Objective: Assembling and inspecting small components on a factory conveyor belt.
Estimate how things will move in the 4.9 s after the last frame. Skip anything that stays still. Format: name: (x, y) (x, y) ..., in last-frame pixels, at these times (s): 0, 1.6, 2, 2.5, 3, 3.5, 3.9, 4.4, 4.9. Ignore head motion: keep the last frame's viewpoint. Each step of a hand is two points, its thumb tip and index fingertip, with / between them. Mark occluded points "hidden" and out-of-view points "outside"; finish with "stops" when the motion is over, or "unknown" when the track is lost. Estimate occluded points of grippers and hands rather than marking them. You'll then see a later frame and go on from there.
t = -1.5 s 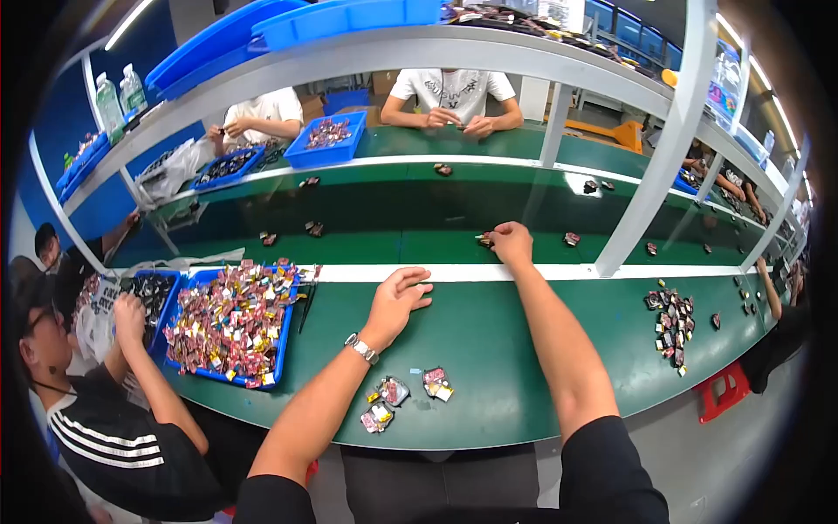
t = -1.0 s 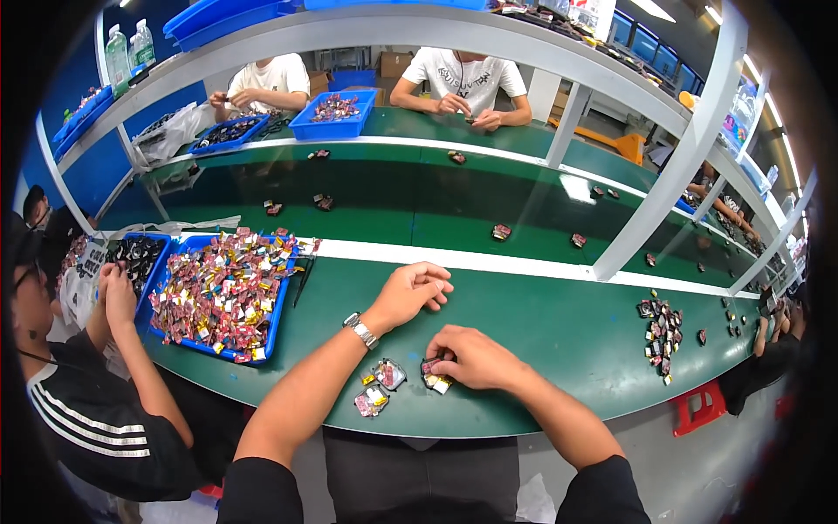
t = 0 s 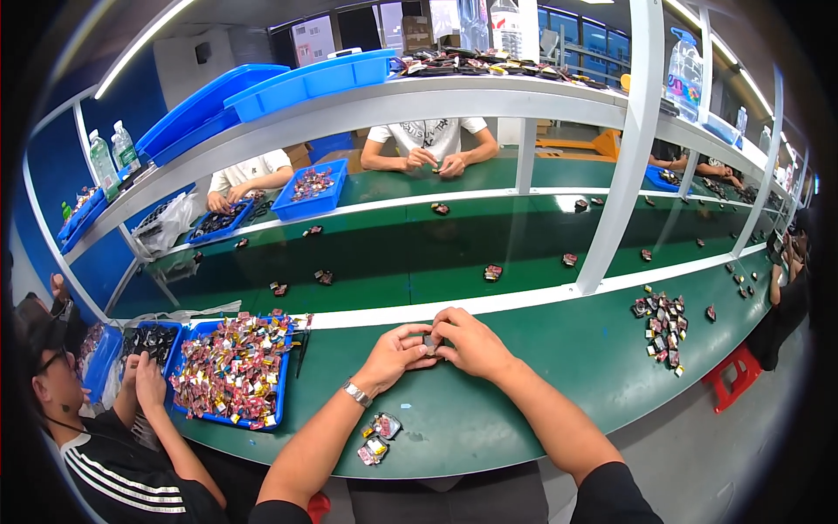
small black module with red circuit board: (432, 342) (428, 342) (425, 343) (428, 338) (430, 337) (424, 335) (427, 331) (459, 278) (498, 269)
small black module with red circuit board: (323, 276) (323, 276) (323, 276) (323, 276) (323, 276) (323, 276) (323, 276) (323, 276) (395, 269)
left hand: (426, 348)/(432, 330) (421, 343)/(429, 333) (419, 341)/(427, 332) (418, 341)/(422, 329) (415, 341)/(421, 330) (413, 337)/(418, 325) (418, 337)/(422, 325) (396, 320)/(397, 307) (384, 316)/(386, 310)
right hand: (441, 349)/(441, 340) (430, 352)/(429, 346) (429, 350)/(425, 344) (428, 348)/(422, 340) (428, 350)/(422, 341) (429, 344)/(427, 336) (429, 342)/(429, 335) (461, 270)/(467, 266) (402, 279)/(412, 252)

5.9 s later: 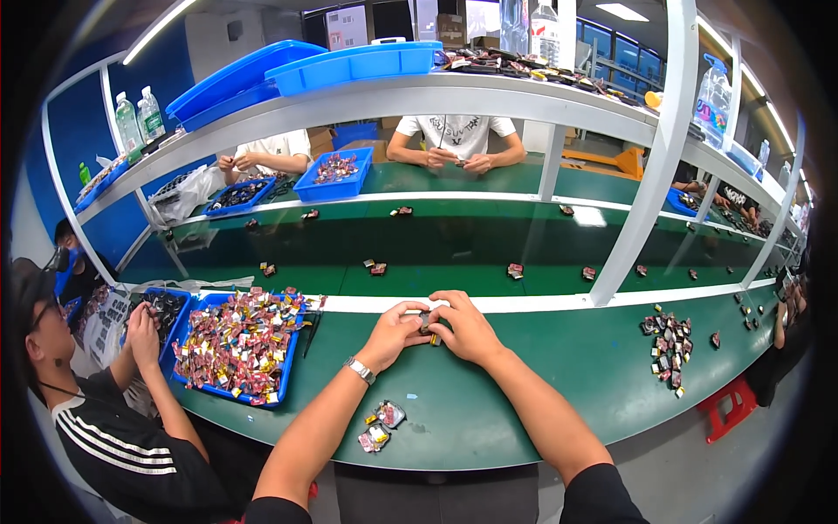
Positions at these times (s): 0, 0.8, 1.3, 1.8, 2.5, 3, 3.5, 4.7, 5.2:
small black module with red circuit board: (428, 322) (425, 329) (425, 327) (426, 324) (433, 316) (426, 318) (424, 312) (508, 276) (508, 276)
small black module with red circuit board: (376, 267) (376, 267) (376, 267) (376, 267) (376, 267) (376, 267) (376, 267) (413, 340) (420, 320)

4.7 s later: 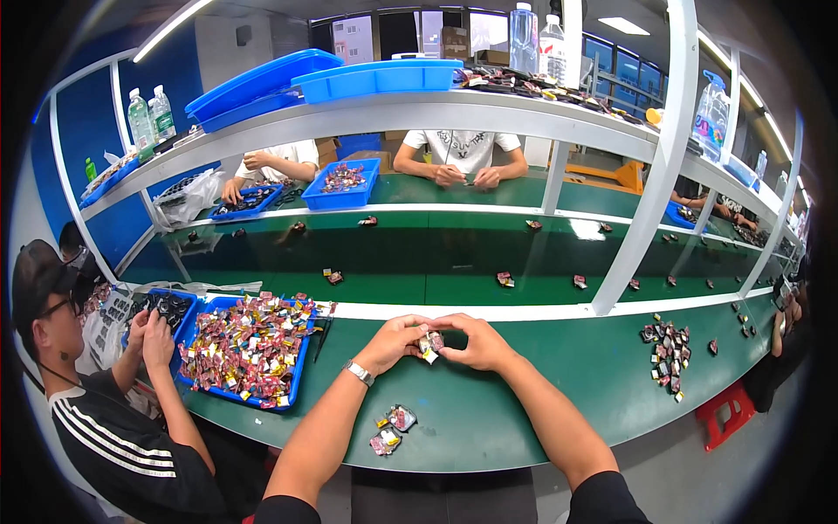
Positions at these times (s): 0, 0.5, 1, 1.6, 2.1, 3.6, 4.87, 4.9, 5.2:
small black module with red circuit board: (431, 343) (438, 324) (440, 330) (444, 336) (444, 330) (456, 326) stops
right hand: (443, 350)/(434, 324) (437, 335)/(433, 323) (440, 334)/(441, 329) (435, 339)/(435, 334) (435, 335)/(432, 328) (432, 337)/(427, 328) (434, 328)/(437, 319) stops

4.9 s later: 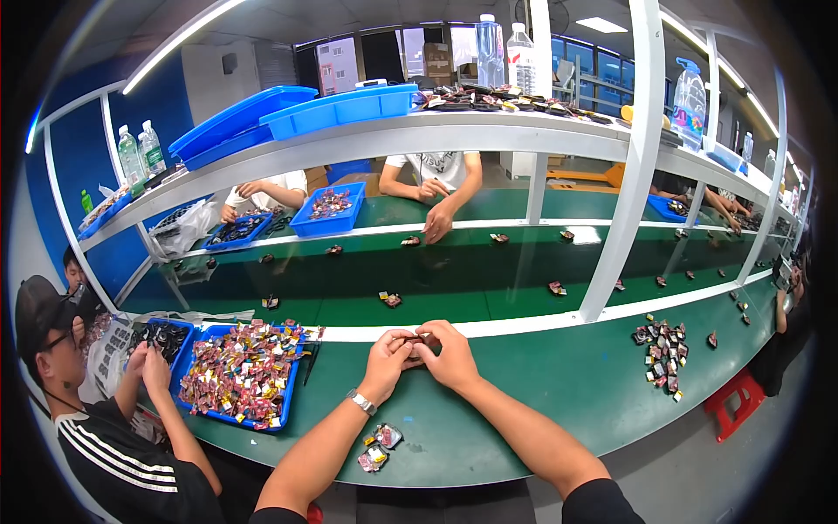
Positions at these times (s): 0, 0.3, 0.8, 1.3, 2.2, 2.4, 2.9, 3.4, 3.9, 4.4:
small black module with red circuit board: (420, 342) (423, 345) (468, 300) (517, 296) stops
small black module with red circuit board: (390, 299) (390, 299) (390, 299) (389, 314) (415, 351) stops
left hand: (410, 344)/(412, 335) (413, 345)/(415, 336) (399, 338)/(400, 328) (387, 330)/(393, 328) (417, 352)/(423, 339) (420, 355)/(427, 338) (421, 358)/(429, 344) (418, 353)/(426, 343) (416, 351)/(422, 341) (413, 349)/(419, 339)
right hand: (416, 346)/(419, 336) (422, 343)/(422, 334) (472, 294)/(481, 291) (418, 323)/(418, 296) (431, 356)/(429, 349) (434, 360)/(431, 353) (432, 363)/(430, 360) (426, 361)/(424, 356) (422, 360)/(419, 352) (425, 354)/(424, 345)

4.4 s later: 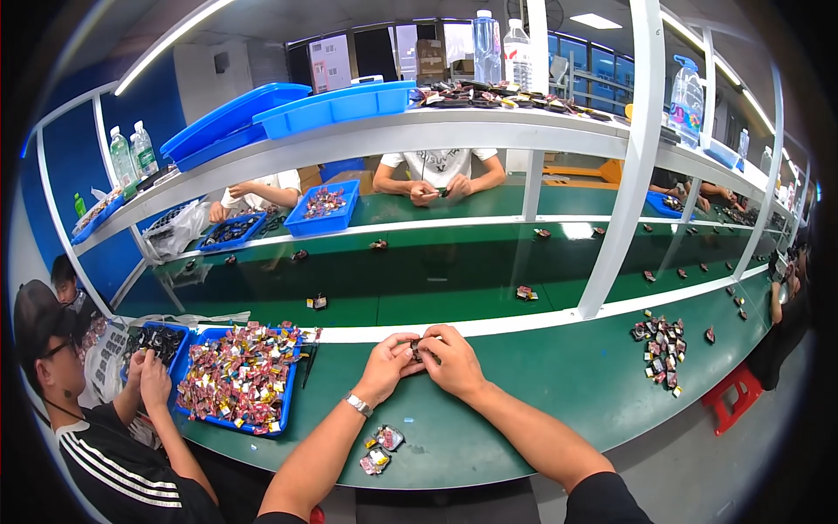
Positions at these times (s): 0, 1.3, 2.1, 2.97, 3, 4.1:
small black module with red circuit board: (418, 350) (457, 296) (526, 291) stops
small black module with red circuit board: (317, 303) (317, 303) (392, 343) (421, 356) stops
left hand: (411, 350)/(417, 339) (384, 331)/(381, 326) (377, 323)/(385, 326) (419, 361)/(422, 345) (419, 362)/(422, 345) (415, 356)/(420, 347)
right hand: (423, 354)/(422, 346) (413, 299)/(420, 285) (418, 355)/(407, 318) (427, 359)/(427, 355) (428, 359)/(428, 356) (423, 367)/(420, 359)

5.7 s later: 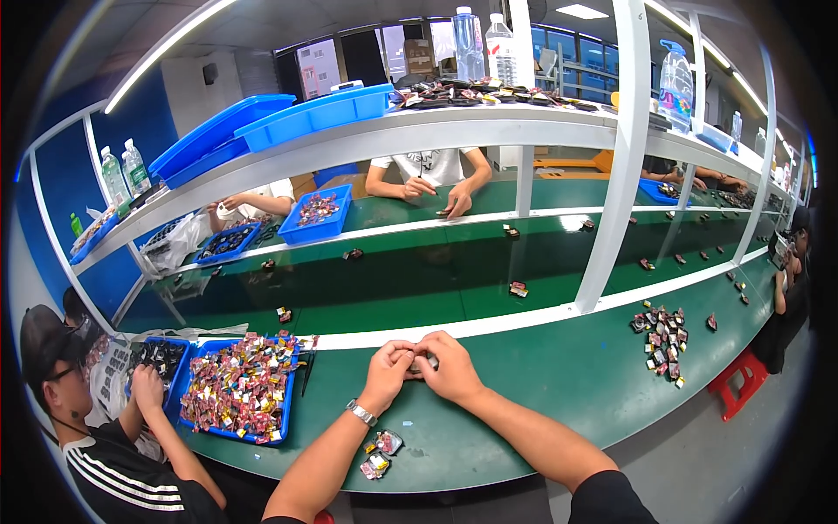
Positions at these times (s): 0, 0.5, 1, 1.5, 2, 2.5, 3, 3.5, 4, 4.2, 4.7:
small black module with red circuit board: (419, 360) (423, 364) (454, 300) (481, 293) stops
small black module with red circuit board: (284, 314) (284, 314) (284, 314) (265, 317) (311, 311) (420, 381) (436, 355) (423, 351) stops
left hand: (411, 353)/(415, 348) (418, 359)/(421, 350) (399, 347)/(406, 335) (419, 369)/(419, 360) (405, 355)/(414, 349) (421, 365)/(433, 357) (413, 357)/(419, 340) (414, 362)/(414, 343) (417, 368)/(422, 346) (418, 367)/(422, 348) (414, 361)/(417, 348)
right hand: (419, 358)/(419, 349) (427, 356)/(426, 348) (448, 292)/(457, 291) (302, 321)/(318, 305) (368, 297)/(372, 289) (431, 360)/(434, 349) (431, 352)/(425, 346) (424, 360)/(421, 350) (431, 365)/(427, 361) (431, 364)/(427, 360) (423, 367)/(421, 359)

